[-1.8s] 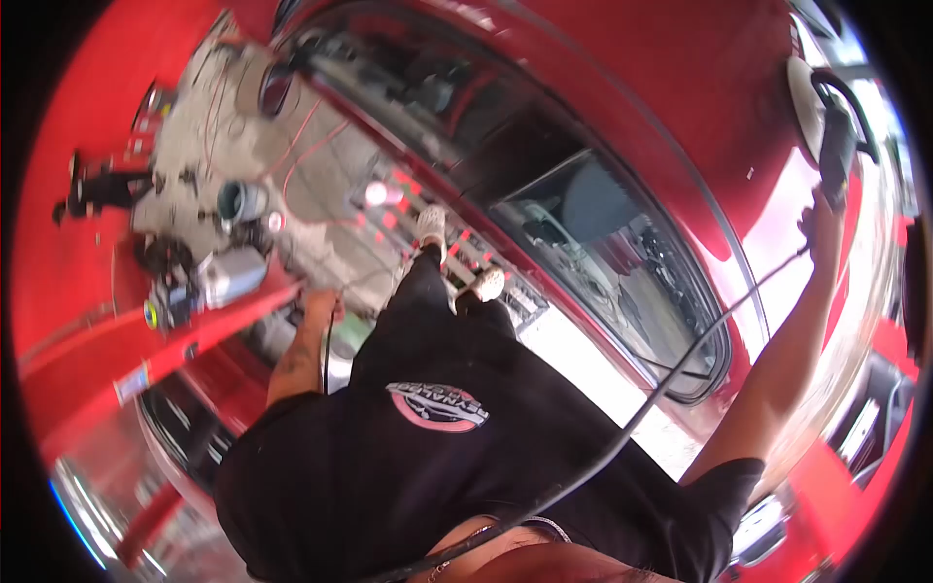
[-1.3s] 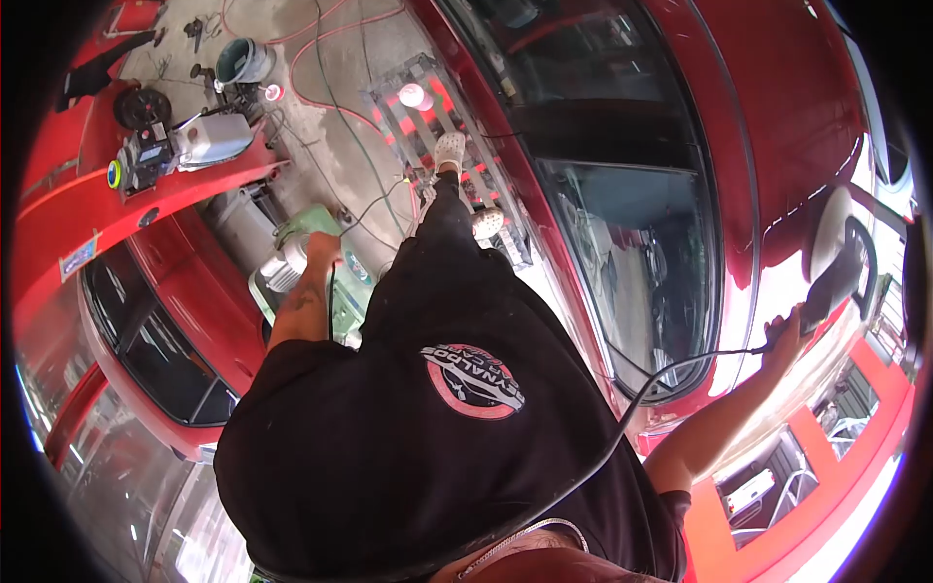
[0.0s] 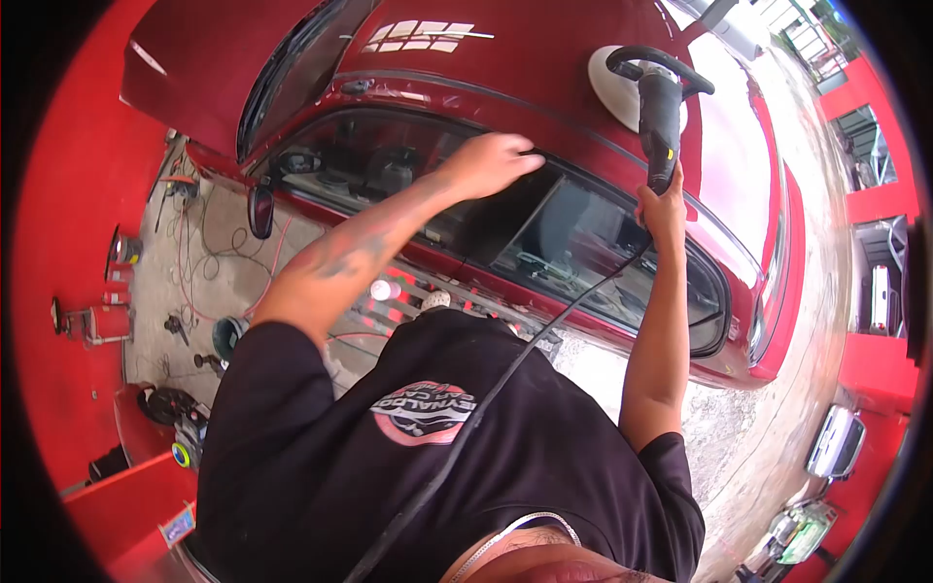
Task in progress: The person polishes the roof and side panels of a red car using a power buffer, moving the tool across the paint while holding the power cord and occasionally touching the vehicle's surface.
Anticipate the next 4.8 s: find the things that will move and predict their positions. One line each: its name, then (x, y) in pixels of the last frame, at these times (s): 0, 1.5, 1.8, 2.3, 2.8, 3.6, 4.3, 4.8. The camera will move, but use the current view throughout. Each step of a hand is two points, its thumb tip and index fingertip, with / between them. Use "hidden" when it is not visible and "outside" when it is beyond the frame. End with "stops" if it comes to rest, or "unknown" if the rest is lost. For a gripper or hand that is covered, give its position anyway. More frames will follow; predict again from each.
corded gray power buffer with white pad: (656, 102) (421, 142) (409, 152) (536, 204) (621, 265) (386, 157) (405, 139) (352, 153)
left hand: (537, 164)/(525, 149) (439, 154)/(439, 155) (424, 158)/(423, 155) (554, 228)/(544, 216) (642, 289)/(632, 280) (395, 156)/(406, 160) (412, 141)/(425, 145) (362, 150)/(374, 153)
right hand: (642, 187)/(676, 162) (431, 247)/(463, 230) (437, 224)/(456, 236) (518, 324)/(547, 300) (574, 374)/(590, 358) (420, 263)/(439, 228) (416, 248)/(454, 227) (382, 222)/(413, 220)

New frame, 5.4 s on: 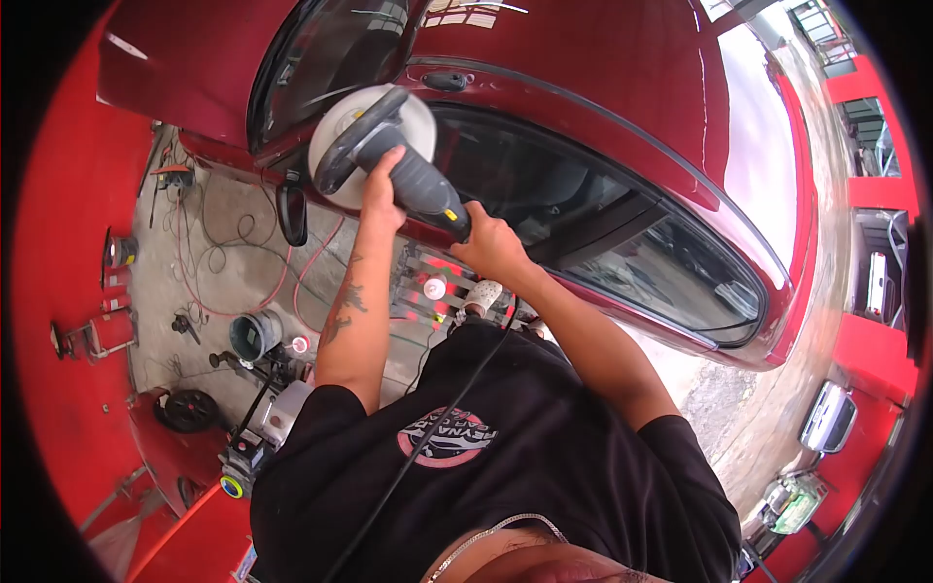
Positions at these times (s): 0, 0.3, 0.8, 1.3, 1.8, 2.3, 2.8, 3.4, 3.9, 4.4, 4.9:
corded gray power buffer with white pad: (389, 157) (381, 149) (383, 131) (380, 142) (452, 183) (381, 160) (391, 138) (449, 168) (572, 166) (581, 106) (570, 95)
left hand: (398, 148)/(404, 150) (386, 141)/(393, 144) (401, 129)/(397, 129) (401, 144)/(394, 144) (471, 192)/(463, 182) (381, 149)/(393, 153) (399, 135)/(404, 136) (458, 166)/(464, 168) (592, 176)/(592, 177) (606, 108)/(607, 111) (595, 96)/(598, 101)
right hand: (456, 247)/(469, 212) (448, 241)/(457, 208) (438, 240)/(450, 207) (432, 252)/(447, 219) (501, 298)/(515, 264) (448, 245)/(455, 212) (449, 245)/(461, 212) (505, 260)/(525, 251) (603, 306)/(630, 272) (645, 201)/(647, 220) (610, 221)/(637, 173)

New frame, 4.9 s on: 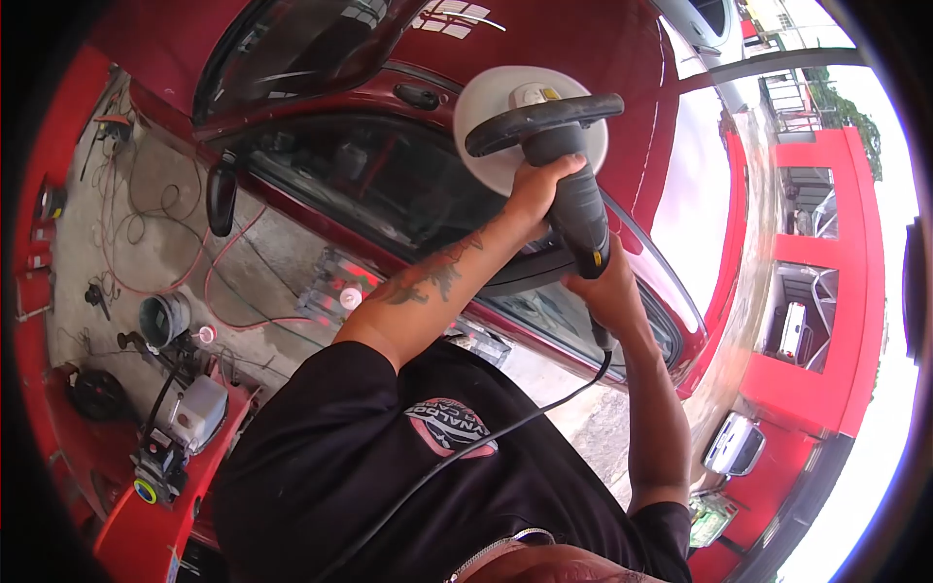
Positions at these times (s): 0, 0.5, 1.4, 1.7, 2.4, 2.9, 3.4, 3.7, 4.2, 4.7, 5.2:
corded gray power buffer with white pad: (551, 149) (530, 117) (556, 128) (561, 159) (549, 180) (451, 189) (347, 147) (371, 160) (484, 210) (513, 214) (641, 309)
left hand: (577, 157)/(575, 159) (548, 108)/(556, 116) (580, 112)/(582, 118) (592, 151)/(587, 156) (582, 181)/(577, 184) (485, 188)/(485, 187) (371, 143)/(366, 145) (400, 164)/(386, 160) (511, 238)/(498, 222) (525, 218)/(512, 214) (650, 332)/(637, 323)
right hand: (562, 279)/(594, 234) (588, 243)/(605, 183) (651, 260)/(649, 198) (634, 294)/(640, 227) (605, 325)/(618, 259) (525, 315)/(534, 250) (393, 263)/(413, 201) (422, 285)/(436, 224) (487, 348)/(519, 295) (488, 337)/(530, 291) (578, 379)/(607, 367)

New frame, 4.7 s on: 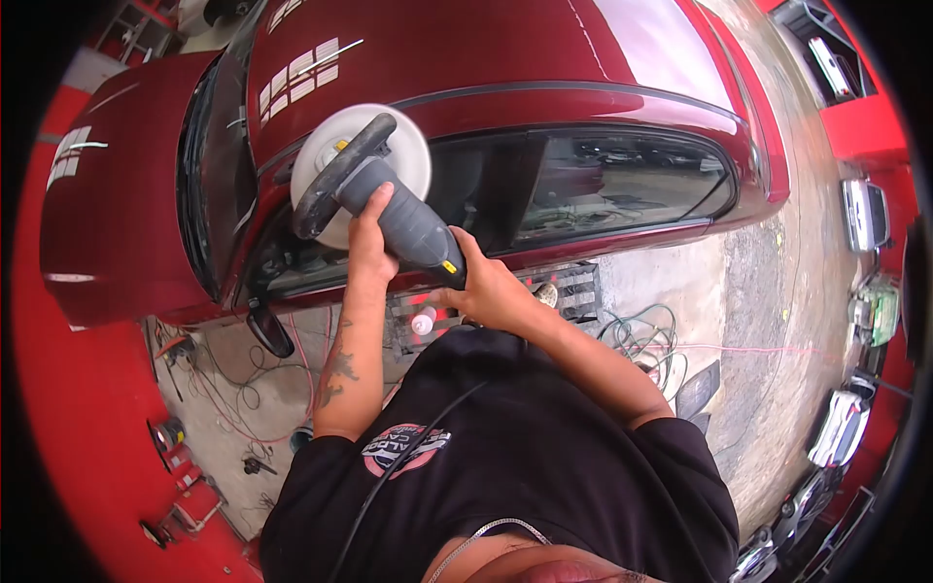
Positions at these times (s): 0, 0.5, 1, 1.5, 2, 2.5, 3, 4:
corded gray power buffer with white pad: (376, 192) (598, 151) (548, 165) (365, 223) (522, 169) (675, 159) (725, 188) (723, 194)
left hand: (385, 186)/(393, 187) (625, 165)/(614, 166) (579, 178)/(567, 174) (367, 217)/(388, 217) (534, 174)/(533, 179) (689, 181)/(675, 174) (735, 207)/(722, 200) (732, 216)/(724, 208)
right hand: (436, 298)/(456, 230) (591, 267)/(623, 232) (577, 285)/(597, 232) (456, 306)/(445, 243) (547, 293)/(564, 236) (645, 248)/(666, 224) (689, 228)/(695, 225) (702, 246)/(705, 238)

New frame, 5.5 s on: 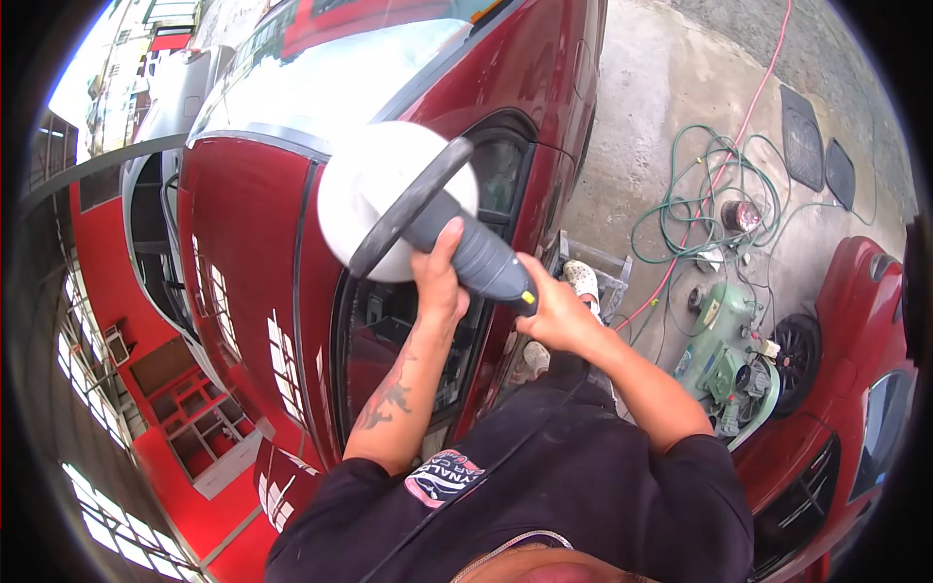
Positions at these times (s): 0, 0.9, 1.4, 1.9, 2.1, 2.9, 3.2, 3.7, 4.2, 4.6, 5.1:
corded gray power buffer with white pad: (426, 219) (460, 212) (320, 246) (364, 297) (339, 244) (453, 187) (532, 101) (521, 167) (486, 212) (555, 133) (412, 286)
left hand: (455, 223)/(447, 214) (497, 228)/(487, 216) (316, 235)/(341, 230) (369, 302)/(395, 290) (339, 241)/(366, 229) (484, 199)/(480, 194) (564, 106)/(557, 104) (559, 180)/(546, 172) (526, 225)/(506, 212) (585, 141)/(573, 141) (440, 303)/(432, 289)
right hand: (520, 319)/(518, 253) (518, 335)/(533, 276) (422, 339)/(411, 266) (482, 391)/(465, 316) (449, 344)/(442, 265) (505, 314)/(523, 254) (546, 211)/(562, 180) (556, 284)/(583, 233) (534, 323)/(545, 270) (564, 239)/(578, 204) (495, 374)/(494, 313)

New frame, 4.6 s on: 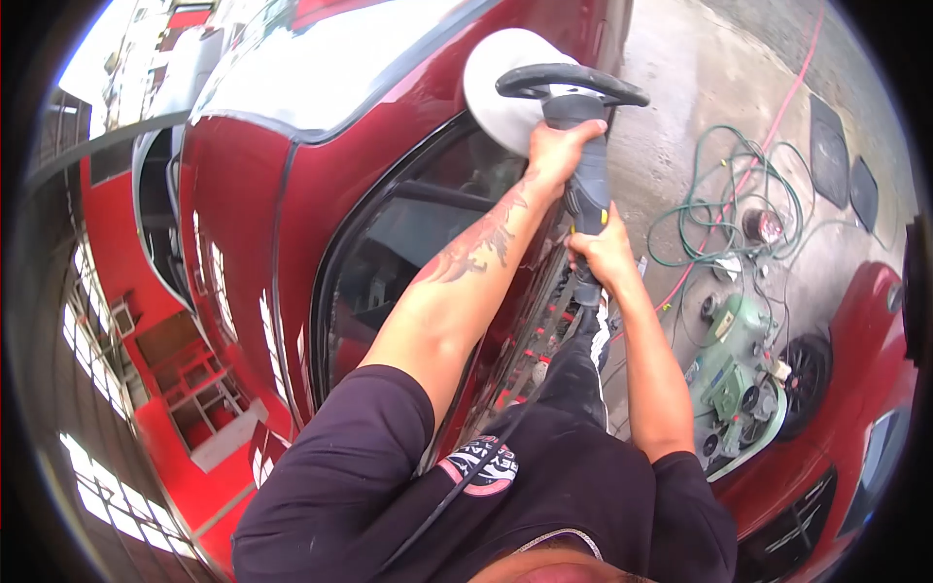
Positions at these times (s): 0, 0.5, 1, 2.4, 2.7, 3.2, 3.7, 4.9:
corded gray power buffer with white pad: (566, 117) (391, 283) (319, 369) (338, 478) (335, 481) (326, 479) (347, 497) (352, 514)
left hand: (600, 126)/(586, 126) (418, 305)/(412, 287) (329, 379)/(348, 355) (330, 506)/(329, 484) (330, 510)/(328, 481) (326, 501)/(322, 474) (345, 512)/(345, 491) (354, 522)/(352, 515)
right hand: (569, 239)/(588, 200) (478, 387)/(481, 319) (433, 431)/(403, 371) (406, 505)/(385, 471) (406, 507)/(382, 480) (403, 513)/(386, 490) (399, 520)/(372, 493) (400, 528)/(387, 512)

